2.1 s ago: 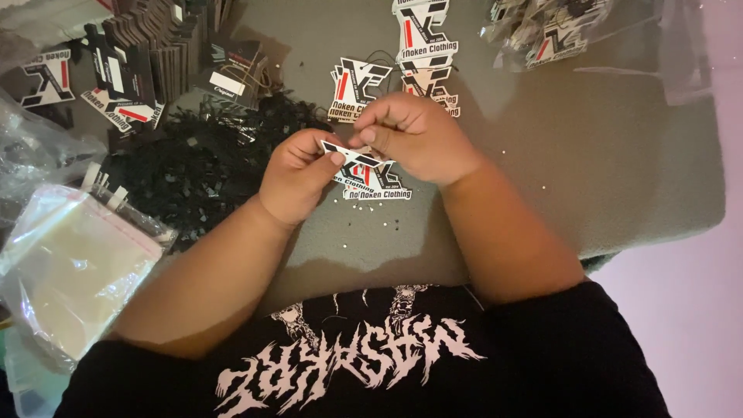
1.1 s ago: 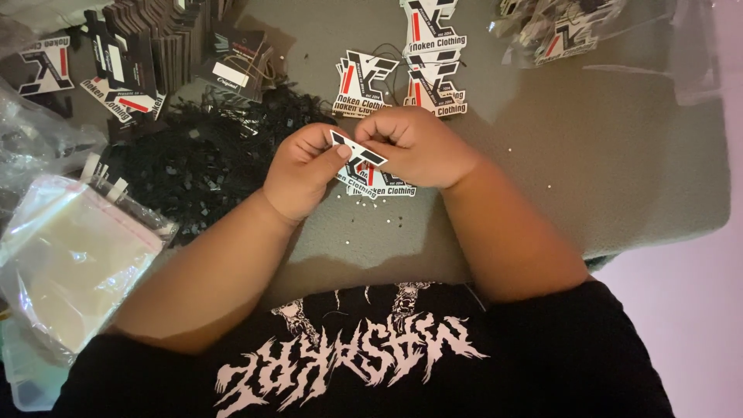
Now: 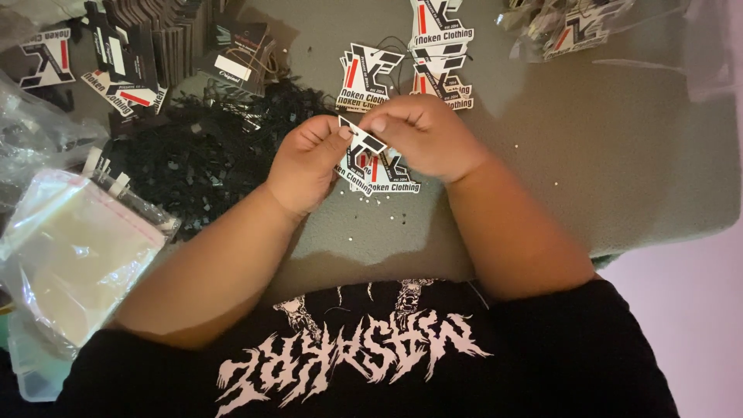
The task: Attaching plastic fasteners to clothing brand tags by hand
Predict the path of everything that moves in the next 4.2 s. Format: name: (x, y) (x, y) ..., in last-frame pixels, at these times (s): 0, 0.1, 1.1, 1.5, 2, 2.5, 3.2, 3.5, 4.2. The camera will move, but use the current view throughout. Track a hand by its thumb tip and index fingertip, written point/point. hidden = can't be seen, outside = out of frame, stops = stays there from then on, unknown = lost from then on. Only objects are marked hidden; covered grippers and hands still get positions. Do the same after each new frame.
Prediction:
white Noken Clothing logo tag: (358, 153) (357, 153) (353, 141) (359, 118) (359, 96) (358, 94) (369, 82) stops
black string fastener: (358, 122) (357, 125) (388, 118) hidden hidden hidden hidden hidden hidden
black string fastener: hidden hidden hidden hidden hidden hidden (344, 120) (348, 130) (390, 119)
left hand: (354, 128)/(361, 137) (351, 131)/(351, 140) (337, 126)/(342, 124) (322, 112)/(335, 116) (352, 150)/(357, 149) (332, 133)/(326, 108) (341, 131)/(343, 121) (346, 133)/(347, 125) (344, 135)/(343, 131)
right hand: (371, 117)/(361, 131) (372, 135)/(364, 136) (400, 121)/(416, 76) (374, 156)/(377, 84) (369, 120)/(389, 55) (366, 163)/(360, 125) (352, 135)/(346, 115) (345, 138)/(346, 126) (393, 115)/(386, 107)

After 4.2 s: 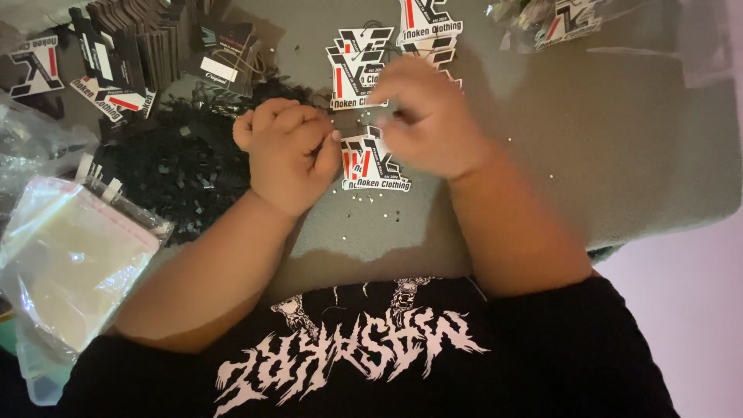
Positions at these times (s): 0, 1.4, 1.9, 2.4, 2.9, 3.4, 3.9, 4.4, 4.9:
white Noken Clothing logo tag: (378, 163) (383, 156) (351, 136) (344, 124) (348, 130) (347, 131) (348, 134) (349, 129) (345, 141)
black string fastener: (377, 116) (419, 101) (364, 102) (349, 118) (352, 121) (350, 124) (351, 130) (350, 117) (359, 110)
left hand: (333, 134)/(332, 130) (371, 177)/(363, 134) (330, 134)/(324, 126) (343, 142)/(331, 132) (349, 148)/(341, 126) (349, 150)/(339, 120) (355, 164)/(345, 131) (344, 139)/(334, 119) (337, 140)/(331, 119)
right hand: (380, 112)/(372, 104) (428, 81)/(452, 88) (371, 106)/(363, 100) (361, 116)/(353, 118) (359, 116)/(357, 120) (359, 116)/(357, 124) (358, 121)/(358, 136) (358, 113)/(357, 122) (367, 110)/(365, 113)

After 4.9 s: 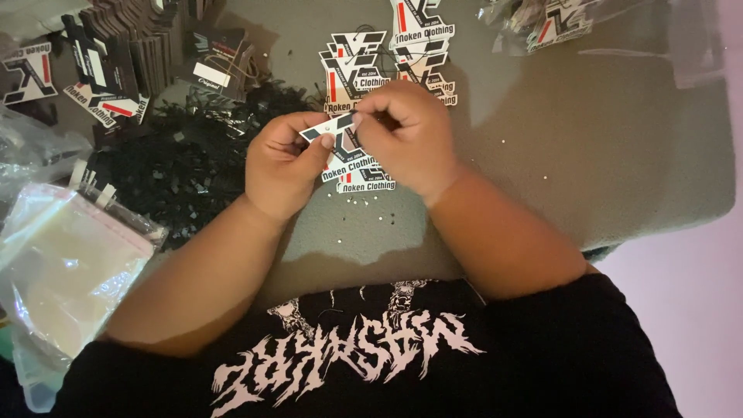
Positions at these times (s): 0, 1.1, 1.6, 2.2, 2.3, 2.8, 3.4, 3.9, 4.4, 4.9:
white Noken Clothing logo tag: (338, 145) (351, 158) (339, 141) (339, 142) (340, 142) (338, 147) (340, 154) (343, 152) (334, 141) (339, 139)
black string fastener: (352, 114) (357, 120) (344, 131) (345, 132) (345, 132) (355, 108) (342, 121) (347, 123) (363, 95) (345, 120)
left hand: (331, 143)/(325, 123) (342, 149)/(334, 138) (336, 141)/(329, 123) (341, 148)/(336, 126) (341, 144)/(339, 126) (329, 140)/(332, 121) (336, 149)/(327, 130) (339, 149)/(331, 128) (323, 130)/(313, 123) (332, 136)/(319, 125)
right hand: (360, 114)/(357, 117) (360, 125)/(358, 127) (351, 127)/(351, 134) (356, 125)/(356, 135) (355, 125)/(358, 135) (367, 106)/(364, 106) (355, 123)/(333, 126) (353, 126)/(346, 133) (375, 94)/(361, 80) (353, 120)/(353, 126)

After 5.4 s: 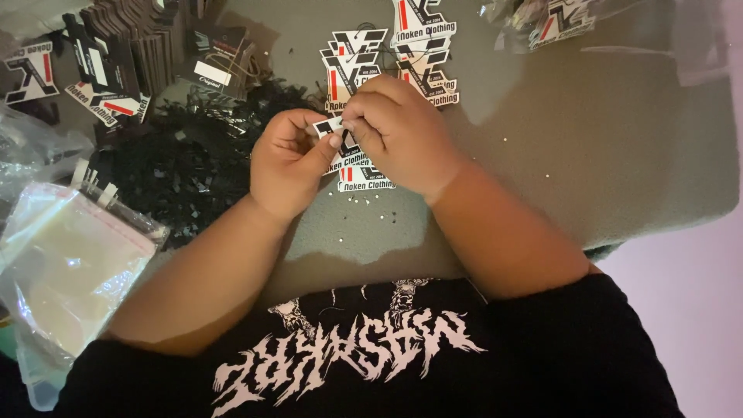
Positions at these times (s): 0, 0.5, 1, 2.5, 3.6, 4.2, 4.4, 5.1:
white Noken Clothing logo tag: (344, 143) (342, 144) (342, 140) (348, 162) (347, 151) (296, 116) (327, 129) (348, 155)
black string fastener: (342, 121) (341, 122) (342, 125) (347, 124) (343, 132) (341, 97) (362, 101) (342, 121)
left hand: (337, 138)/(325, 126) (336, 139)/(326, 125) (344, 149)/(332, 129) (335, 152)/(330, 149) (347, 151)/(341, 141) (272, 109)/(270, 110) (303, 120)/(303, 110) (332, 140)/(334, 124)
right hand: (351, 116)/(352, 122) (353, 119)/(350, 123) (349, 122)/(352, 125) (358, 118)/(351, 115) (349, 131)/(337, 125) (383, 81)/(408, 101) (421, 68)/(425, 79) (358, 124)/(349, 126)

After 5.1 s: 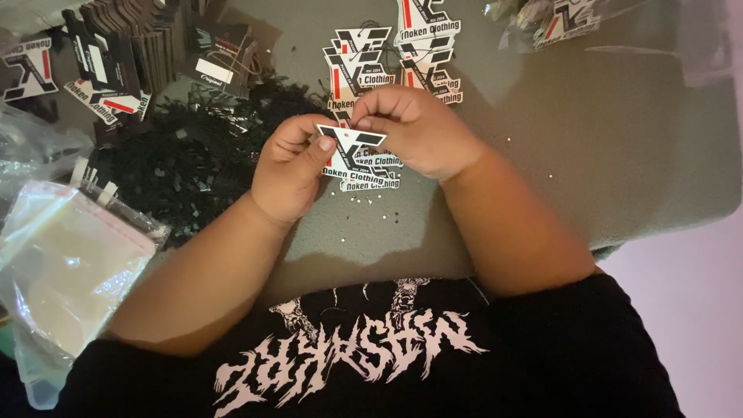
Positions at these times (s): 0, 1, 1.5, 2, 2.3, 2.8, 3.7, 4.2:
left hand: (335, 139)/(336, 123) (339, 143)/(339, 128) (333, 144)/(336, 129) (335, 134)/(342, 134) (335, 133)/(342, 134) (336, 138)/(342, 141) (339, 138)/(343, 145) (337, 141)/(344, 148)
right hand: (361, 123)/(352, 125) (353, 125)/(350, 122) (349, 135)/(346, 138) (347, 139)/(342, 134) (345, 137)/(343, 136) (349, 140)/(343, 138) (353, 133)/(356, 135) (345, 139)/(351, 143)

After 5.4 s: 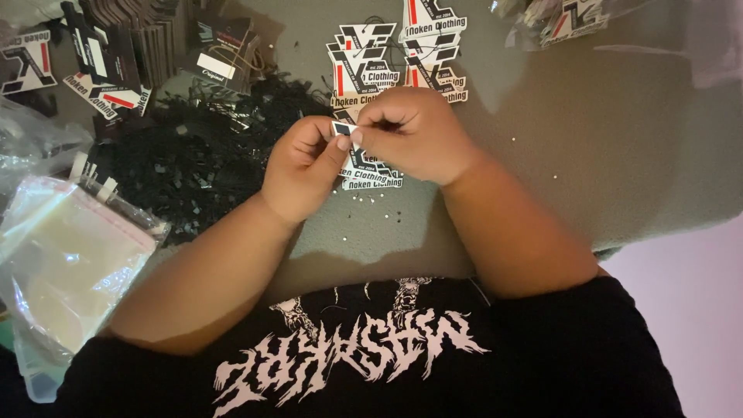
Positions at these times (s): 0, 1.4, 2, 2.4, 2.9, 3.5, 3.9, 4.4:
white Noken Clothing logo tag: (361, 154) (341, 129) (369, 55) (363, 67) stops
white Noken Clothing logo tag: hidden (364, 133) (364, 133) (364, 133) (363, 146) (363, 148) (365, 152) (371, 158)
black string fastener: (354, 125) (337, 95) hidden hidden hidden hidden hidden hidden
left hand: (345, 143)/(346, 145) (315, 116)/(321, 115) (325, 140)/(330, 112) (327, 139)/(325, 112) (322, 125)/(329, 118) (305, 120)/(309, 118) (306, 132)/(312, 128) (304, 134)/(306, 129)
right hand: (354, 135)/(355, 136) (363, 158)/(355, 82) (379, 94)/(400, 16) (371, 109)/(371, 45) (366, 171)/(366, 123) (364, 158)/(358, 122) (366, 159)/(360, 127) (364, 139)/(373, 140)

